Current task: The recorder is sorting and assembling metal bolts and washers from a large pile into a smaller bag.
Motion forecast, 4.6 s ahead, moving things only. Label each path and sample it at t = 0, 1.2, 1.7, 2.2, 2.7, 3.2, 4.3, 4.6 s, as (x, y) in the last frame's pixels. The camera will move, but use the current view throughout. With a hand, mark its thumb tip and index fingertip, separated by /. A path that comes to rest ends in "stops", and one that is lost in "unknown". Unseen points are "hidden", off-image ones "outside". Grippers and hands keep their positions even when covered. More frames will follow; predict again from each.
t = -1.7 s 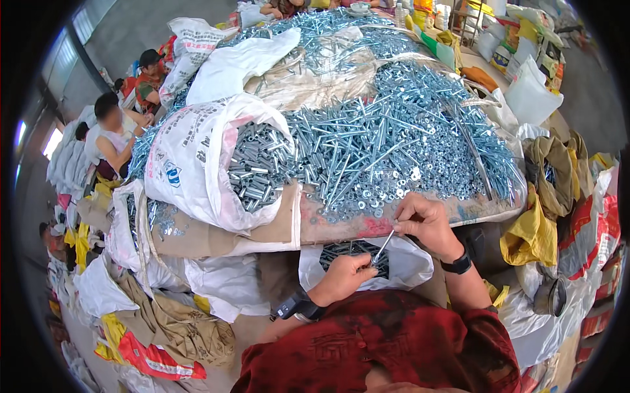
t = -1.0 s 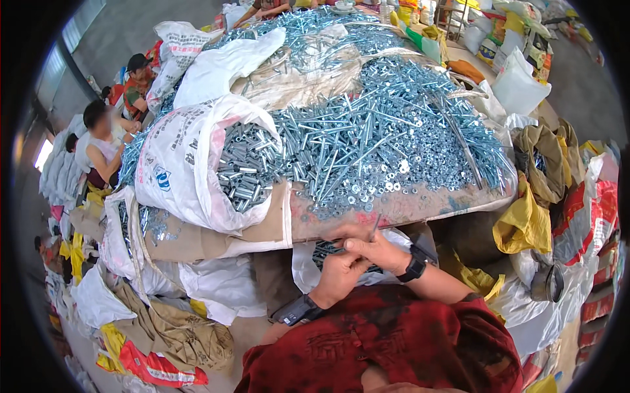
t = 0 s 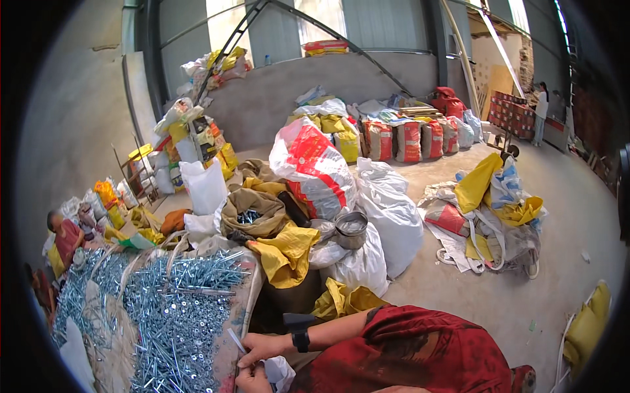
long silver bolt: (237, 342) (249, 369) hidden hidden hidden hidden hidden hidden
left hand: (258, 362)/(254, 359) outside outside outside outside outside outside outside
right hand: (240, 365)/(246, 362) (243, 375)/(254, 375) (212, 370)/(210, 364) (223, 364)/(220, 361) stops

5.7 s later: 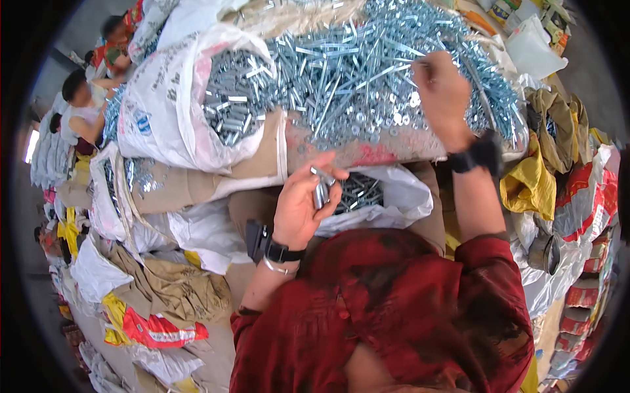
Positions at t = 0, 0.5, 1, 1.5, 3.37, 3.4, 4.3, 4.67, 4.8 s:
long silver bolt: (402, 66) (415, 164) (387, 197) (328, 164) (374, 179) (375, 180) (373, 177) (360, 195) (363, 199)
handful of short metal sleeves: (322, 188) (346, 189) (341, 190) (340, 202) hidden hidden hidden hidden hidden
left hand: (314, 175)/(331, 156) (341, 175)/(360, 164) (330, 172)/(343, 175) (345, 179)/(347, 185) (355, 206)/(346, 200) (356, 205)/(347, 200) (347, 194)/(342, 189) (342, 208)/(338, 203) (346, 221)/(342, 216)
right hand: (414, 64)/(425, 62) (474, 155)/(467, 154) (394, 210)/(408, 204) (394, 138)/(393, 135) (398, 164)/(397, 163) (398, 162)/(399, 161) (397, 164)/(396, 164) (384, 181)/(375, 183) (385, 181)/(372, 181)

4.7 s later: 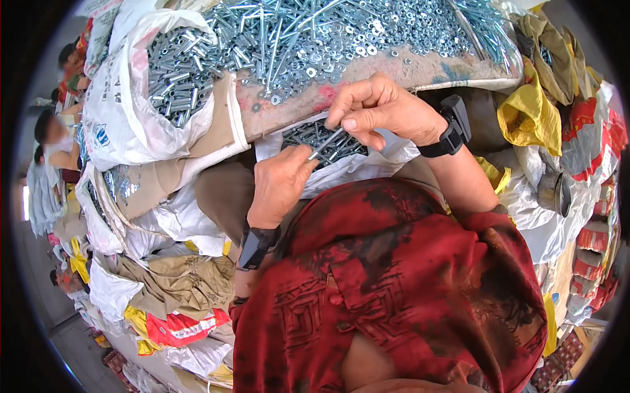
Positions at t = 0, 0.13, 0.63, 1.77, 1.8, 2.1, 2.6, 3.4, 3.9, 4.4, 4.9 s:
long silver bolt: (326, 143) (329, 147) (265, 124) (352, 99) (351, 98) (355, 102) (364, 125) (349, 134) (348, 102) (310, 104) (330, 109)
left hand: (313, 162)/(307, 157) (320, 176)/(315, 171) (294, 156)/(295, 159) (356, 142)/(350, 144) (356, 141)/(350, 143) (358, 143)/(351, 143) (348, 161)/(341, 156) (339, 166)/(329, 158) (346, 147)/(334, 143) (309, 142)/(298, 151) (328, 149)/(316, 150)
right hand: (344, 121)/(336, 126) (344, 120)/(331, 124) (321, 137)/(322, 125) (443, 45)/(446, 37) (442, 44)/(446, 38) (433, 43)/(436, 38) (385, 94)/(382, 93) (370, 91)/(368, 88) (327, 128)/(320, 118) (342, 98)/(313, 98) (325, 105)/(318, 106)

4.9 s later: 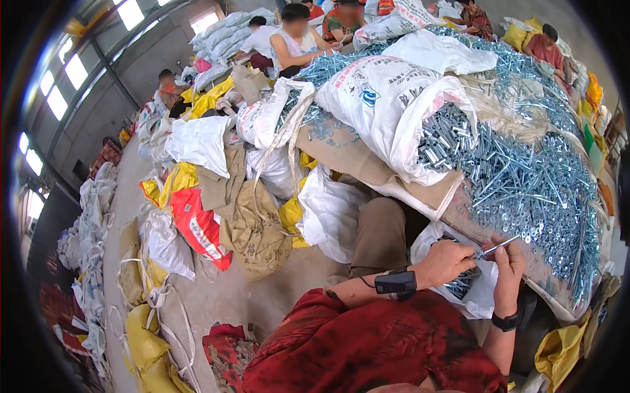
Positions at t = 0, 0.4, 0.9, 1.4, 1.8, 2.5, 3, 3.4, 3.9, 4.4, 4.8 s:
long silver bolt: (495, 248) (496, 256) (486, 277) hidden hidden hidden hidden hidden hidden hidden hidden
long silver bolt: hidden hidden hidden hidden hidden hidden (507, 260) (481, 260) (481, 259) (482, 266) (482, 276)
handful of short metal sleeves: hidden hidden hidden hidden (455, 263) (456, 270) (474, 232) (462, 236) (465, 240) (463, 247) (465, 266)
left hand: (473, 266)/(466, 260) (473, 267)/(466, 259) (462, 283)/(461, 275) (455, 252)/(459, 250) (461, 245)/(466, 243) (467, 257)/(473, 259) (470, 217)/(479, 215) (463, 217)/(470, 220) (465, 219)/(475, 224) (470, 229)/(480, 241) (475, 255)/(474, 260)
right hand: (499, 244)/(492, 241) (485, 252)/(487, 263) (479, 275)/(483, 278) (499, 244)/(504, 245) (521, 197)/(522, 194) (523, 250)/(526, 252) (506, 284)/(508, 288) (487, 289)/(491, 281) (484, 278)/(488, 275) (492, 283)/(494, 279) (493, 289)/(495, 286)

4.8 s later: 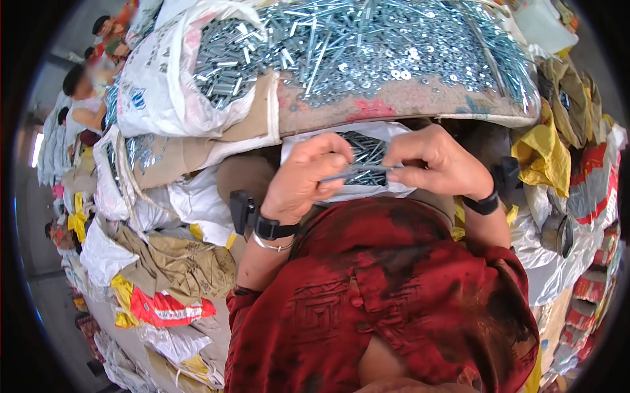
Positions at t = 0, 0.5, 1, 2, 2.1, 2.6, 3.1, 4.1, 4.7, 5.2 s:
long silver bolt: (368, 168) (345, 152) (335, 138) (319, 117) (330, 123) (380, 140) (390, 142) (381, 127) (369, 124) (376, 125)
handful of short metal sleeves: (336, 174) (310, 148) hidden hidden hidden hidden hidden hidden hidden hidden
left hand: (337, 153)/(343, 156) (295, 125)/(313, 136) (337, 148)/(339, 129) (342, 144)/(345, 146) (350, 147)/(352, 148) (363, 167)/(357, 159) (368, 163)/(360, 160) (375, 164)/(364, 167) (368, 162)/(357, 164) (368, 161)/(358, 162)
right hand: (396, 171)/(396, 167) (377, 166)/(382, 162) (310, 163)/(312, 122) (407, 91)/(412, 82) (413, 96)/(416, 81) (399, 109)/(403, 112) (412, 120)/(407, 123) (462, 85)/(465, 78) (455, 70)/(459, 67) (443, 68)/(442, 62)

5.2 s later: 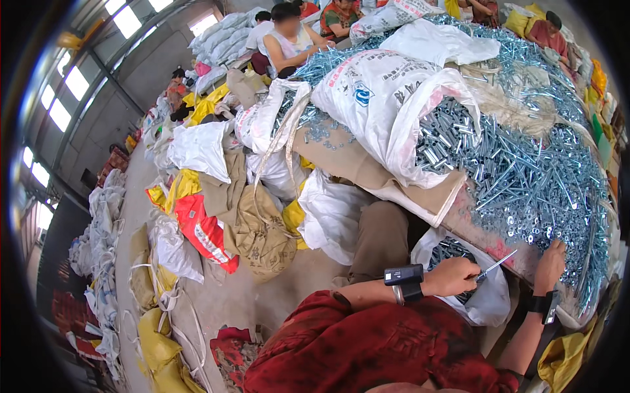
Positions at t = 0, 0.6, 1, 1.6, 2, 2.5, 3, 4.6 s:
long silver bolt: (496, 264) (506, 262) (502, 271) (510, 276) (487, 264) (504, 269) (504, 265) hidden
left hand: (474, 284)/(467, 279) (480, 285)/(472, 279) (480, 292)/(474, 286) (487, 291)/(481, 282) (481, 268)/(479, 257) (479, 277)/(473, 272) (478, 281)/(474, 273) (372, 245)/(374, 247)
right hand: (555, 250)/(557, 246) (531, 242)/(531, 241) (527, 259)/(527, 252) (503, 285)/(498, 277) (493, 269)/(481, 246) (511, 254)/(498, 251) (485, 271)/(489, 268) (520, 252)/(520, 253)

